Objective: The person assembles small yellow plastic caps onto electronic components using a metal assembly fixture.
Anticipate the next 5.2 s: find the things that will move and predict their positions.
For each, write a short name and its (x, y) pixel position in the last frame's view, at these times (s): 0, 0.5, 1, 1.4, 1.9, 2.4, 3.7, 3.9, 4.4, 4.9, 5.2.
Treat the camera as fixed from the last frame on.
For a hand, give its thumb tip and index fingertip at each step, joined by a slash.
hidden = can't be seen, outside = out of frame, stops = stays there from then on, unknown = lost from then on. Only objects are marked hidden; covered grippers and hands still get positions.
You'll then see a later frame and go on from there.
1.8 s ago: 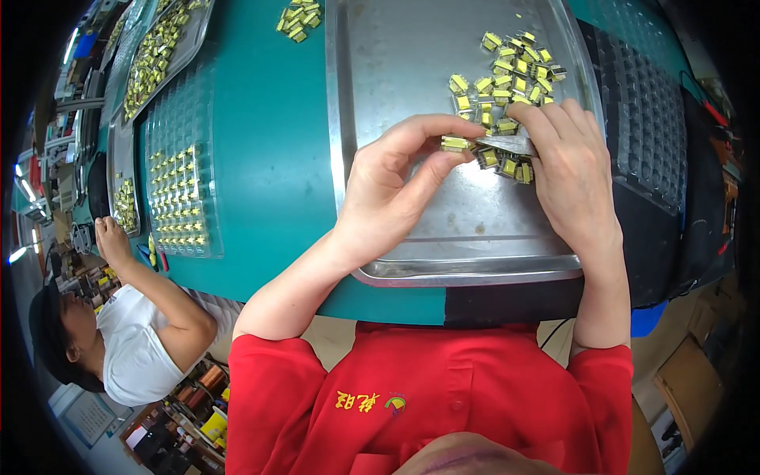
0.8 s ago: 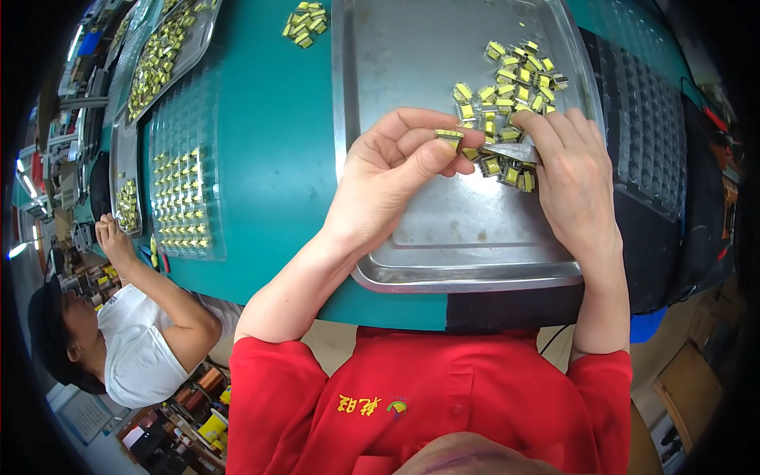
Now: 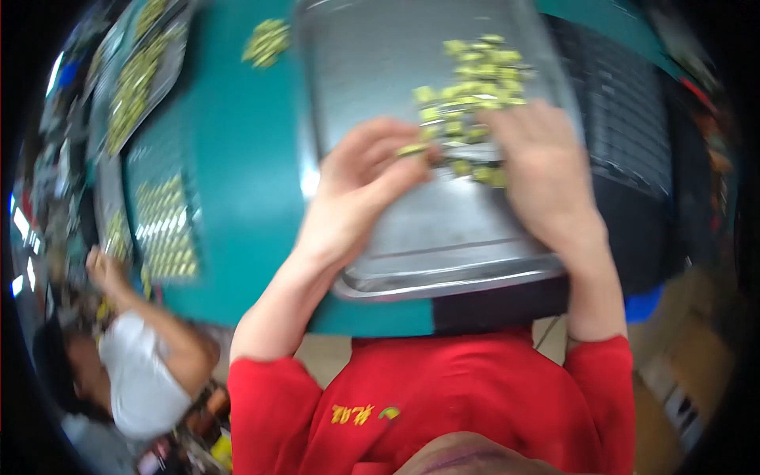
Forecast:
metal needle-nose pliers: (477, 151) (432, 134) (425, 131) (426, 133) (452, 135) (467, 150) (484, 139) (517, 133) (512, 139) (481, 151) (474, 152)
small yellow transformer: (413, 151) (362, 143) (364, 146) (371, 161) (410, 176) (427, 179) (431, 153) (456, 136) (460, 142) (419, 154) (418, 158)
left hand: (416, 163)/(414, 131) (371, 152)/(368, 127) (368, 151)/(368, 131) (376, 162)/(375, 143) (405, 183)/(413, 163) (435, 196)/(444, 164) (428, 171)/(431, 137) (446, 154)/(449, 125) (453, 163)/(452, 133) (420, 161)/(426, 137) (421, 165)/(424, 140)
right hand: (501, 145)/(483, 118) (462, 131)/(462, 124) (454, 127)/(459, 124) (459, 130)/(462, 130) (476, 136)/(473, 123) (495, 147)/(475, 124) (514, 139)/(485, 117) (537, 142)/(507, 115) (532, 149)/(500, 120) (513, 146)/(480, 121) (502, 143)/(476, 122)

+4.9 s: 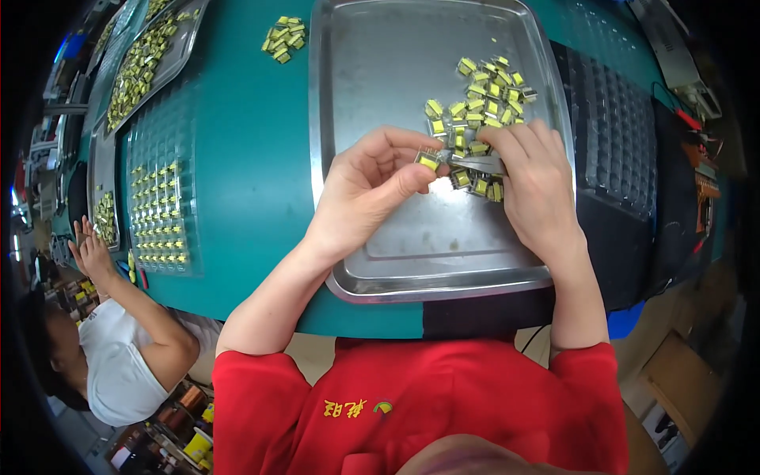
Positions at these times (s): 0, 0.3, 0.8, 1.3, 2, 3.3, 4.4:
metal needle-nose pliers: (486, 164) (479, 164) (477, 165) (484, 159) (481, 160) (477, 177) (473, 176)
small yellow transformer: (429, 160) (427, 164) (428, 169) (422, 153) (416, 151) (424, 171) (426, 173)
left hand: (430, 168)/(436, 145) (429, 172)/(434, 147) (432, 175)/(436, 150) (412, 150)/(431, 130) (389, 135)/(430, 126) (416, 151)/(445, 167) (419, 151)/(447, 168)

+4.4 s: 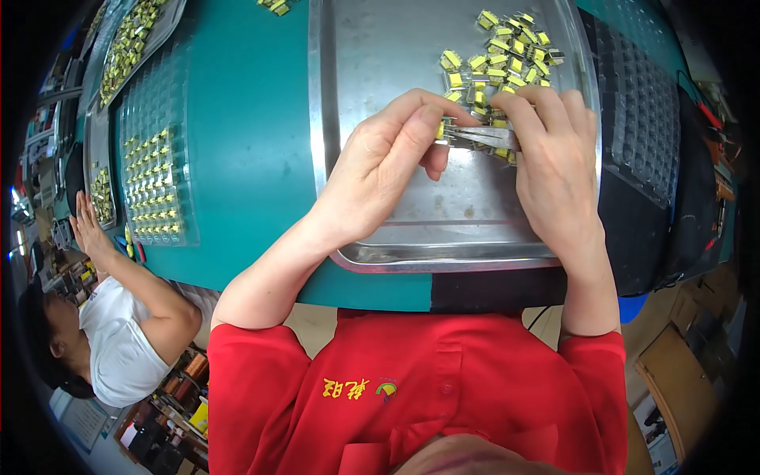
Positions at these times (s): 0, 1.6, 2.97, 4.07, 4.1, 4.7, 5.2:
metal needle-nose pliers: (494, 138) (498, 138) (499, 133) (496, 139) (496, 139) (514, 131) (509, 101)
small yellow transformer: (443, 131) (444, 135) (445, 124) (443, 134) (443, 134) (437, 126) (432, 101)
left hand: (436, 105)/(467, 127) (435, 112)/(464, 124) (432, 97)/(470, 113) (433, 112)/(458, 123) (434, 112)/(459, 124) (430, 108)/(459, 115) (427, 108)/(449, 87)
right hand: (527, 133)/(500, 100) (532, 129)/(496, 92) (536, 131)/(499, 94) (519, 128)/(496, 98) (518, 128)/(497, 98) (541, 124)/(514, 91) (548, 111)/(518, 78)

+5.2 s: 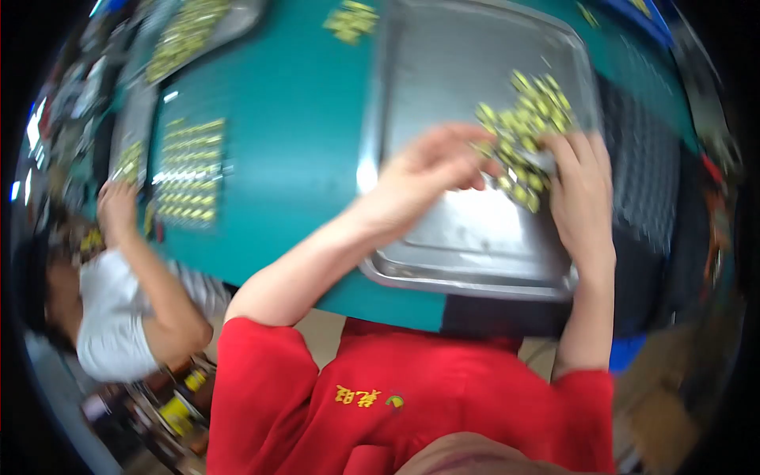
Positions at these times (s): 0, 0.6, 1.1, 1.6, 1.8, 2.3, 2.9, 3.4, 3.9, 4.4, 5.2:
metal needle-nose pliers: (540, 159) (560, 149) (571, 158) (550, 164) (549, 165) (548, 165) (580, 140) (573, 140) (533, 183) (530, 182) (527, 190)
small yellow transformer: (483, 148) (430, 101) (380, 68) hidden hidden hidden hidden hidden hidden hidden hidden
small yellow transformer: hidden hidden hidden hidden hidden hidden hidden (492, 88) (479, 163) (486, 170) (491, 178)
left hand: (480, 153)/(497, 140) (433, 111)/(433, 92) (378, 80)/(373, 65) (377, 55)/(353, 18) (388, 45)/outside (397, 14)/outside (490, 60)/(498, 35) (491, 92)/(496, 75) (474, 155)/(489, 142) (483, 169)/(497, 161) (487, 166)/(506, 171)
right hand: (570, 171)/(551, 141) (575, 166)/(564, 142) (582, 170)/(571, 142) (573, 174)/(560, 147) (572, 174)/(559, 145) (574, 175)/(559, 144) (593, 157)/(584, 121) (591, 154)/(582, 129) (555, 177)/(542, 149) (554, 181)/(541, 149) (548, 186)/(535, 156)

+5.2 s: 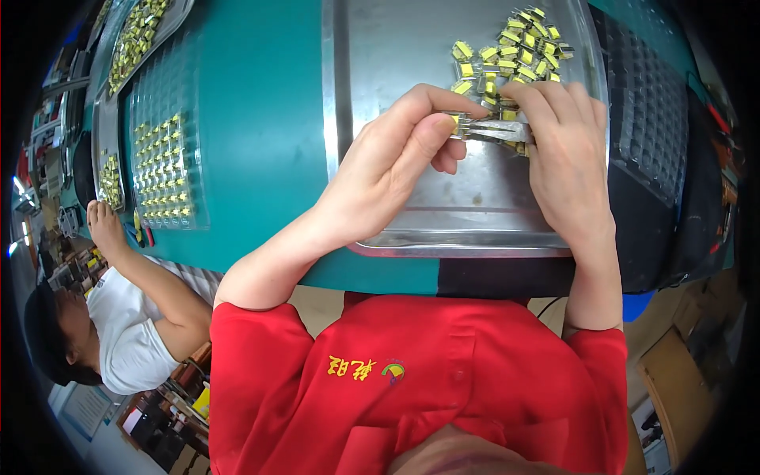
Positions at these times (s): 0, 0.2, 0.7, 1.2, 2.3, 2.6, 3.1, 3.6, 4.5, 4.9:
metal needle-nose pliers: (508, 131) (512, 128) (509, 129) (504, 132) (512, 126) (520, 122) (526, 109) (511, 122) (510, 120) (503, 129)
left hand: (449, 111)/(477, 112) (448, 110)/(475, 110) (454, 113)/(477, 112) (442, 109)/(470, 107) (448, 117)/(475, 111) (453, 119)/(476, 105) (458, 118)/(470, 93) (449, 110)/(472, 93) (452, 119)/(478, 102) (447, 123)/(473, 114)
right hand: (534, 123)/(513, 90) (537, 122)/(515, 88) (533, 121)/(512, 88) (532, 126)/(504, 82) (541, 119)/(508, 83) (550, 119)/(518, 82) (555, 112)/(528, 77) (538, 118)/(515, 86) (542, 116)/(520, 85) (542, 123)/(512, 85)

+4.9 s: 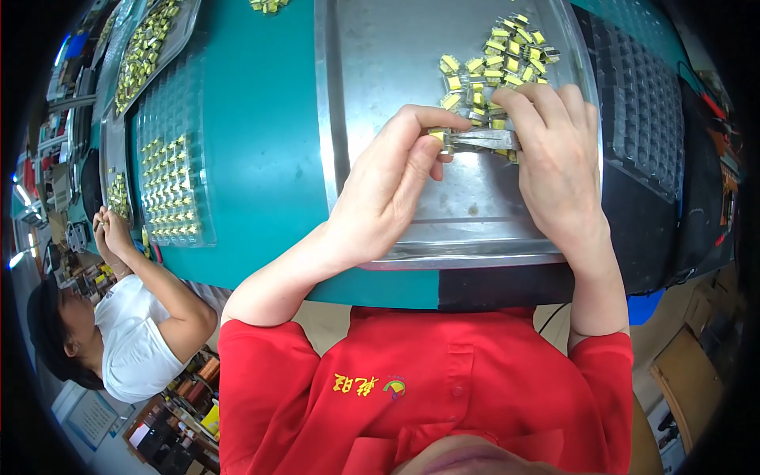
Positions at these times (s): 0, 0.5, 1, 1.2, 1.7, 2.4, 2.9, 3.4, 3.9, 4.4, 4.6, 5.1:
metal needle-nose pliers: (494, 139) (493, 140) (491, 141) (492, 140) (493, 142) (494, 143) (519, 122) (505, 122) (504, 124) (506, 119) (505, 119) (500, 124)
small yellow transformer: (441, 140) (439, 141) (436, 143) (438, 141) (435, 135) (437, 137) (438, 127) (442, 132) (436, 122) (422, 125) (421, 124) (429, 120)
left hand: (435, 137)/(461, 126) (436, 142)/(462, 128) (429, 142)/(459, 126) (431, 141)/(460, 126) (427, 128)/(457, 118) (432, 135)/(458, 121) (439, 134)/(452, 114) (451, 147)/(449, 117) (417, 113)/(442, 99) (405, 112)/(440, 96) (407, 114)/(439, 97) (435, 130)/(453, 101)
right hand: (532, 130)/(499, 95) (531, 133)/(500, 94) (514, 127)/(493, 95) (524, 133)/(491, 95) (531, 132)/(496, 95) (525, 132)/(492, 97) (547, 122)/(513, 86) (539, 119)/(510, 88) stops

